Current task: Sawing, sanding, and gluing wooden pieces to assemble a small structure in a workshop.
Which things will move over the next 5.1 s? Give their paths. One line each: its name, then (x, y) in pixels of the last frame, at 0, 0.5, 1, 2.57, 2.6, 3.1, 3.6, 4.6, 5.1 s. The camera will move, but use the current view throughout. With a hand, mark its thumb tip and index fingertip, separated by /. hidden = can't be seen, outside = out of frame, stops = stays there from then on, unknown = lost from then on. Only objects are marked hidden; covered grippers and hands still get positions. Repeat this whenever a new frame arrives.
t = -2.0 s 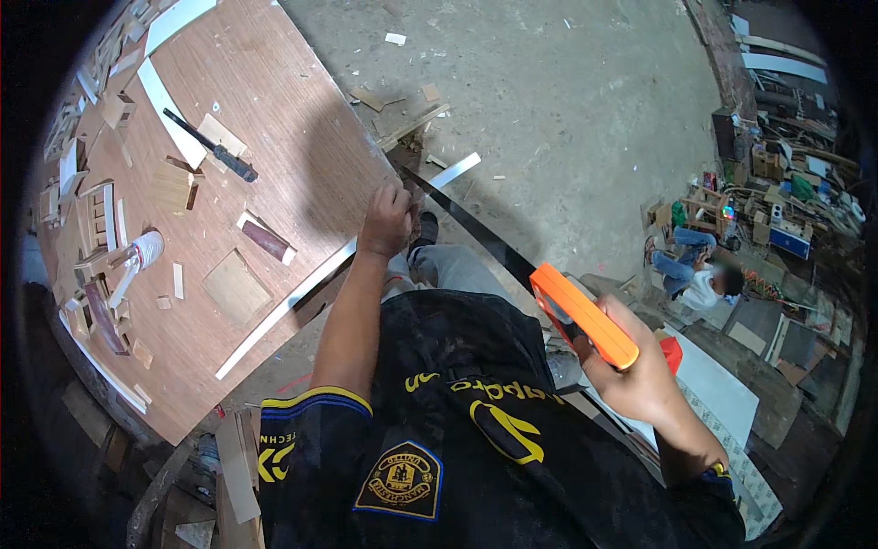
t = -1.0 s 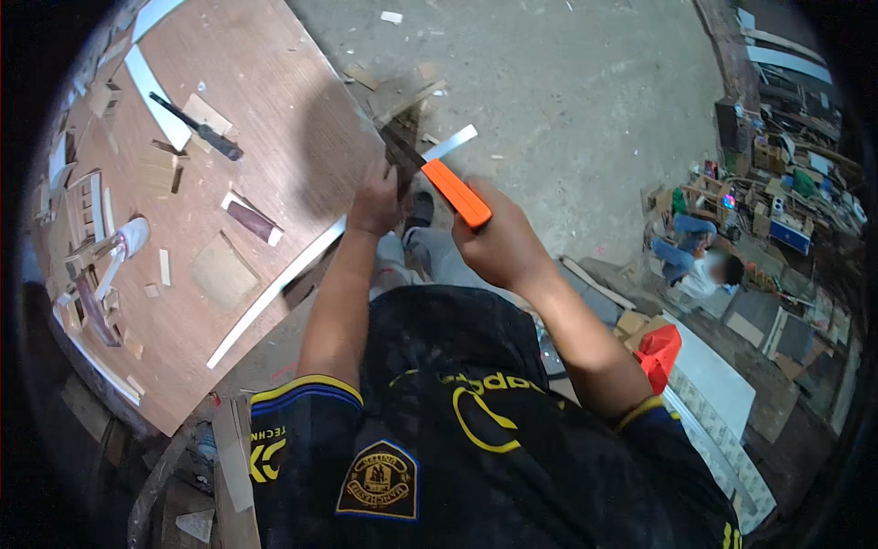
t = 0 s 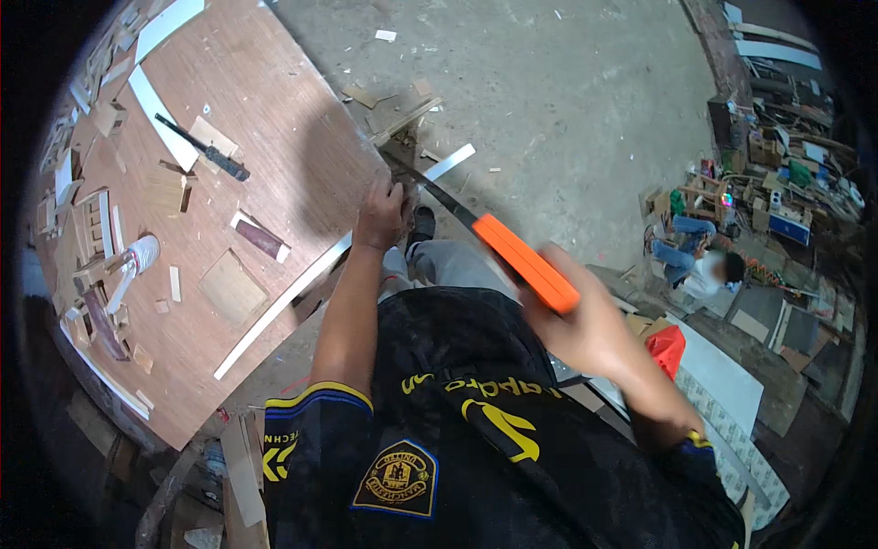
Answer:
hand saw with orange handle: (483, 228) (439, 188) (544, 286) (500, 174) (497, 172) (503, 171) (505, 176) (521, 167) (514, 197)
long white wooden strip: (322, 262) (328, 259) (321, 268) (299, 278) stops
short white wooden piece: hidden hidden hidden (439, 118) (439, 118) (439, 118) (432, 125) (503, 103) (314, 241)
left hand: (406, 200)/(402, 194) (407, 198)/(402, 192) (403, 199)/(400, 190) (460, 195)/(455, 191) (457, 193)/(452, 190) (438, 151)/(434, 147) (425, 145)/(421, 139) (489, 111)/(486, 117) (343, 231)/(326, 227)
right hand: (528, 297)/(531, 275) (478, 245)/(482, 229) (595, 355)/(596, 337) (506, 187)/(511, 187) (506, 187)/(511, 188) (517, 190)/(520, 190) (525, 192)/(528, 194) (532, 190)/(535, 186) (532, 219)/(535, 216)

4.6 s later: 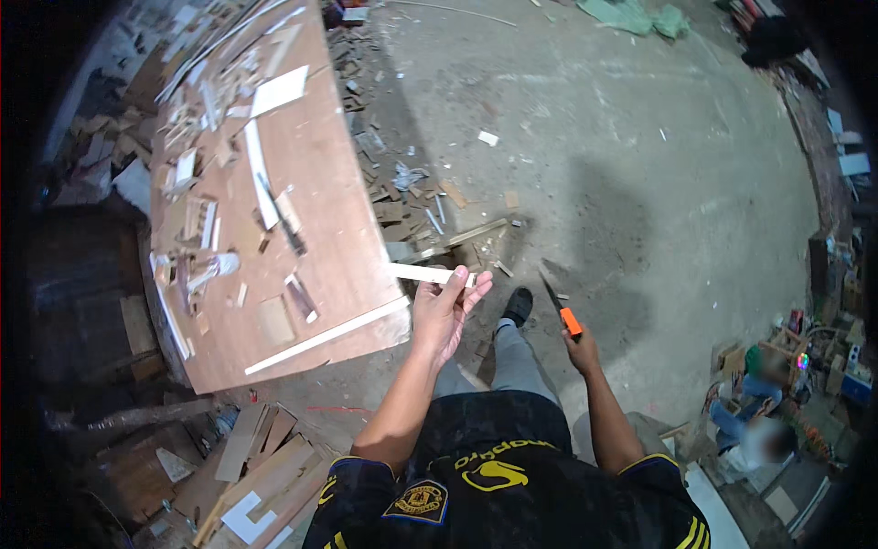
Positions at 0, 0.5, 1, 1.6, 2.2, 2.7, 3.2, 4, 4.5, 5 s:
hand saw with orange handle: (560, 306) (528, 337) (515, 387) (523, 359) (530, 352) (548, 358) (538, 349) (550, 358) (537, 363) (536, 360)
long white wooden strip: (329, 334) (329, 334) (329, 334) (326, 333) (342, 340) (288, 317) (269, 372) (325, 331) (313, 332) (298, 340)
short white wooden piece: (431, 274) (329, 321) (365, 294) (327, 354) (347, 360) (297, 366) (224, 366) (291, 324) (296, 329) (322, 327)
left hand: (459, 268)/(463, 271) (360, 320)/(352, 311) (367, 304)/(363, 291) (331, 351)/(327, 340) (346, 352)/(343, 342) (312, 364)/(300, 353) (251, 359)/(257, 355) (313, 320)/(322, 321) (320, 325)/(327, 329) (330, 325)/(318, 314)
right hand: (562, 332)/(570, 328) (537, 362)/(546, 360) (523, 405)/(531, 399) (538, 377)/(544, 367) (544, 365)/(551, 357) (558, 367)/(566, 358) (553, 356)/(558, 349) (561, 367)/(567, 357) (547, 369)/(553, 362) (545, 367)/(556, 359)

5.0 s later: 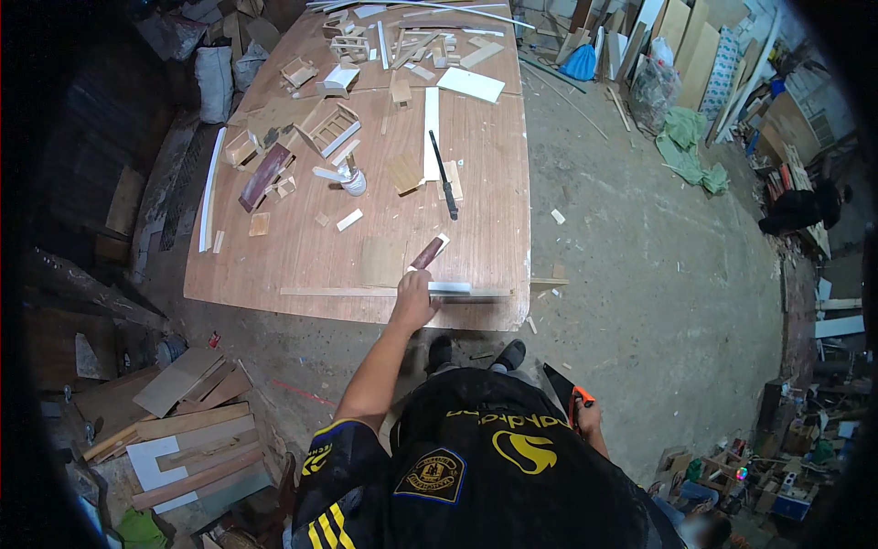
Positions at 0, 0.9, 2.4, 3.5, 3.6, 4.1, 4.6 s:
hand saw with orange handle: (568, 394) (556, 410) (587, 405) (593, 383) (591, 390) (599, 392) (564, 402)
long white wooden strip: (395, 291) (400, 302) (413, 297) stops
short white wooden piece: (447, 287) (444, 321) (481, 304) (482, 294) (481, 287) (483, 298) (493, 298)
left hand: (433, 294)/(429, 277) (424, 316)/(430, 304) (460, 308)/(474, 292) (465, 300)/(471, 281) (463, 298)/(469, 278) (457, 293)/(462, 283) (478, 295)/(483, 282)
right hand: (577, 399)/(583, 397) (565, 418)/(569, 416) (593, 412)/(598, 411) (603, 390)/(608, 389) (601, 396)/(606, 395) (602, 400)/(604, 399) (575, 409)/(578, 407)

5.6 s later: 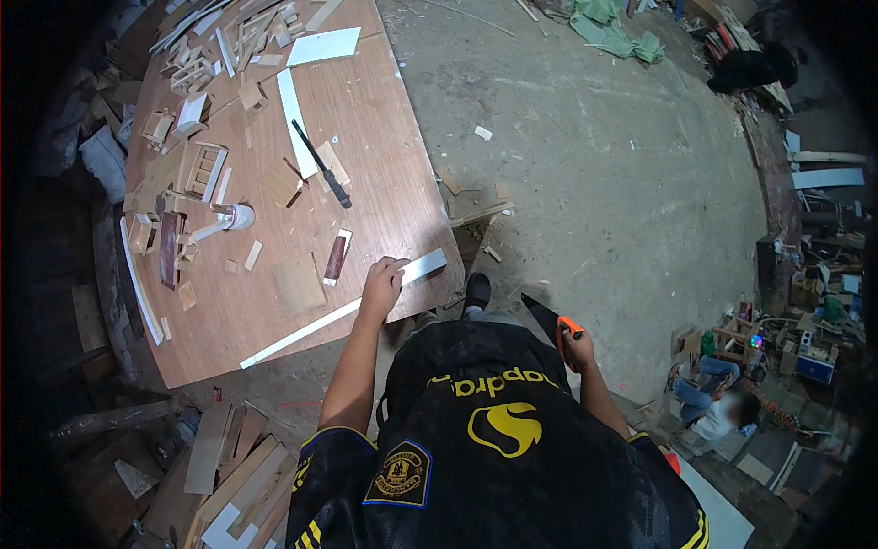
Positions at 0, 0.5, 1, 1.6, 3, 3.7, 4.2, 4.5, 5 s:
hand saw with orange handle: (551, 325) (557, 324) (554, 322) (554, 322) (556, 318) (556, 311) (554, 279) (552, 260) (542, 267)
left hand: (401, 271)/(406, 262) (397, 272)/(404, 263) (395, 273)/(403, 264) (396, 272)/(403, 264) (395, 272)/(402, 265) (392, 292)/(385, 270) (403, 288)/(392, 266) (400, 292)/(392, 276) (401, 290)/(396, 276)
right hand: (562, 331)/(567, 327) (565, 329)/(570, 324) (563, 328)/(568, 324) (563, 326)/(567, 322) (564, 323)/(567, 319) (565, 317)/(570, 313) (567, 292)/(571, 289) (568, 277)/(575, 276) (560, 286)/(566, 285)

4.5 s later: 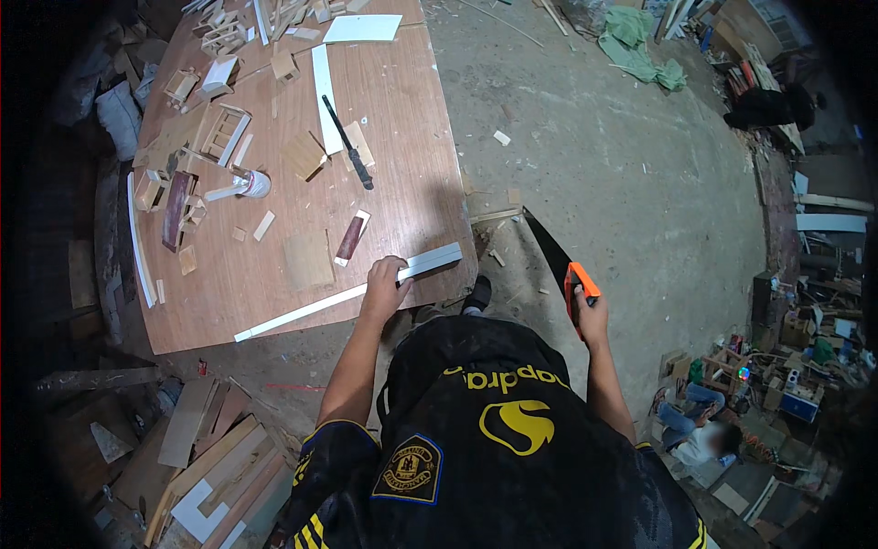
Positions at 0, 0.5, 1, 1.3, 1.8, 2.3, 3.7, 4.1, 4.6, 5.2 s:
hand saw with orange handle: (562, 268) (553, 274) (556, 277) (561, 271) (589, 232) (623, 269) (582, 238) (633, 241) (610, 280) (543, 280)
long white wooden strip: (347, 294) (346, 295) (350, 294) (349, 302) (353, 341) (371, 390) (406, 398) (398, 309) (413, 275) (407, 278)
short white wooden piece: (431, 259) (433, 259) (406, 161) stops
left hand: (409, 281)/(403, 264) (410, 280)/(407, 265) (418, 281)/(417, 266) (423, 288)/(423, 273) (429, 305)/(424, 285) (407, 336)/(395, 322) (448, 346)/(436, 331) (474, 282)/(476, 264) (478, 265)/(481, 249) (475, 265)/(479, 249)
right hand: (577, 286)/(583, 287) (570, 294)/(574, 294) (574, 301)/(581, 300) (582, 291)/(587, 290) (633, 269)/(638, 263) (713, 319)/(714, 307) (652, 265)/(652, 262) (670, 297)/(667, 292) (642, 334)/(640, 333) (571, 339)/(572, 334)

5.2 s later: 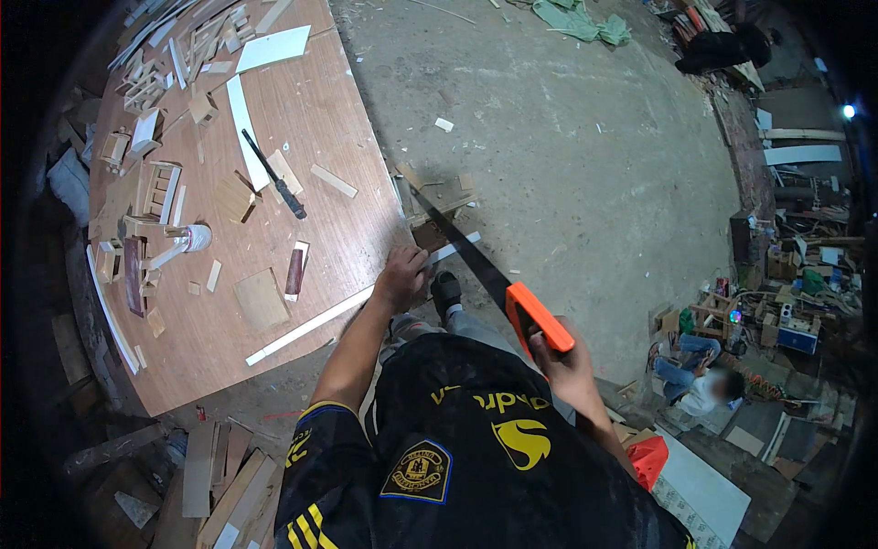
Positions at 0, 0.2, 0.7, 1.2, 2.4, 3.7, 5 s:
hand saw with orange handle: (494, 281) (475, 284) (469, 284) (461, 289) (454, 283) (503, 365) (475, 299)
right hand: (533, 340)/(534, 333) (509, 336)/(513, 328) (493, 338)/(498, 326) (480, 342)/(486, 328) (470, 334)/(478, 324) (519, 438)/(534, 426) (502, 356)/(512, 348)

